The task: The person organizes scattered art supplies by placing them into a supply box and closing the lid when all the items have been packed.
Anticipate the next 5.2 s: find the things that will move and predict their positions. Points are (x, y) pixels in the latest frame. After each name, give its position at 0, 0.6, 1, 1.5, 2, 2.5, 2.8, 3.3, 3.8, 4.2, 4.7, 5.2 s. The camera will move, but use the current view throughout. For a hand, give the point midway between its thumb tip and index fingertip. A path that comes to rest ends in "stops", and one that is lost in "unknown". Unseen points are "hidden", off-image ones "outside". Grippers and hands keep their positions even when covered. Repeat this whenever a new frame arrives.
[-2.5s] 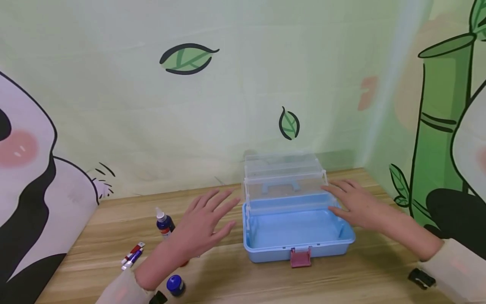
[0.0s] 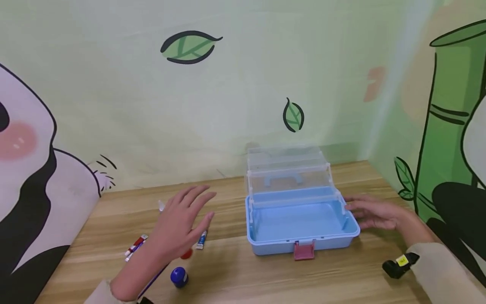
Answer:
thin paintbrush with blue handle: (157, 275) (157, 275) (157, 275) (157, 275) (157, 275) (155, 274) (154, 273) (154, 260) (158, 246) (168, 235) (190, 224) (210, 204)
left hand: (215, 199) (190, 212) (177, 227) (162, 259) (170, 258) (172, 255) (171, 254) (166, 249) (166, 240) (175, 231) (199, 215) (216, 200)

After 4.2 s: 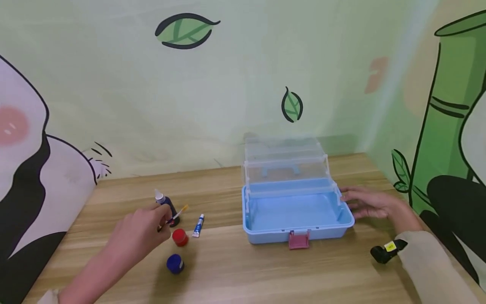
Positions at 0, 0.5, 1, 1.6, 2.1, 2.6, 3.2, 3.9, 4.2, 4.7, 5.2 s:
thin paintbrush with blue handle: (163, 225) (185, 214) (206, 195) (221, 177) (231, 169) (238, 161) (251, 155) (267, 155) (274, 156) (277, 158) (273, 159)
left hand: (171, 221) (195, 206) (212, 191) (224, 175) (233, 165) (237, 160) (249, 154) (267, 153) (274, 152) (278, 156) (276, 158)

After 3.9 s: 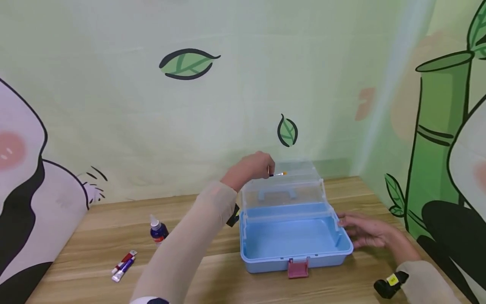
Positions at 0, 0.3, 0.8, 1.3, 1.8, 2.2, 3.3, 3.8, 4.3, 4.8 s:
thin paintbrush with blue handle: (264, 177) (271, 178) (274, 180) (269, 181) (261, 184) (272, 182) stops
left hand: (264, 174) (271, 174) (275, 178) (273, 179) (267, 181) (277, 179) (249, 175) (218, 223) (196, 256) (154, 246)

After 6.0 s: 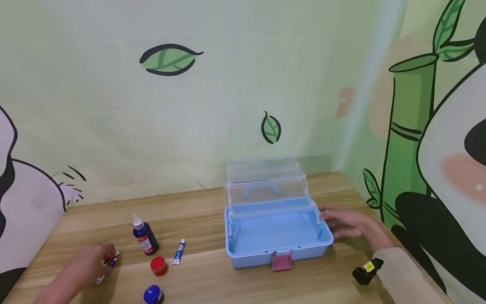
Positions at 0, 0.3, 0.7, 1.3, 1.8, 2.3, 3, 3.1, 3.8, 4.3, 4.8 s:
red paint tube: (109, 260) (109, 260) (113, 257) (118, 252) (115, 245) (118, 216) (155, 188) (162, 188) (199, 184) (218, 185) (236, 186)
purple paint tube: (107, 269) (107, 269) (114, 264) (117, 261) stops
left hand: (121, 255) (121, 254) (125, 251) (127, 248) (125, 241) (128, 216) (162, 190) (167, 189) (203, 185) (218, 188) (234, 187)

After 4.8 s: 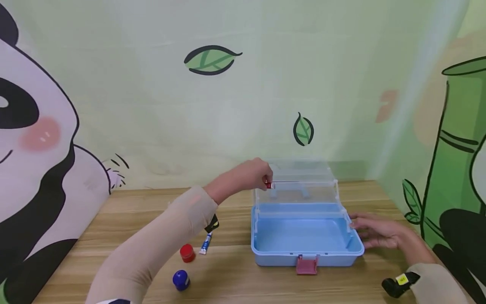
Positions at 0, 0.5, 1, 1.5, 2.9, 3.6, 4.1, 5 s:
red paint tube: (266, 184) (277, 191) (283, 187) (284, 196) (285, 206) stops
left hand: (263, 186) (276, 190) (281, 187) (281, 195) (284, 189) (212, 196) (160, 197) (157, 236)

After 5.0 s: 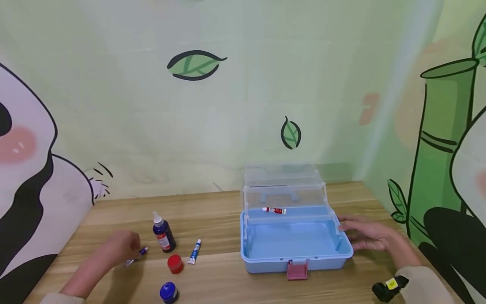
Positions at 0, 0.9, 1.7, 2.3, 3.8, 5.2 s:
purple paint tube: (137, 257) (139, 254) (133, 245) (133, 219) (196, 185) (249, 181)
left hand: (144, 246) (146, 245) (143, 235) (144, 215) (202, 185) (248, 182)

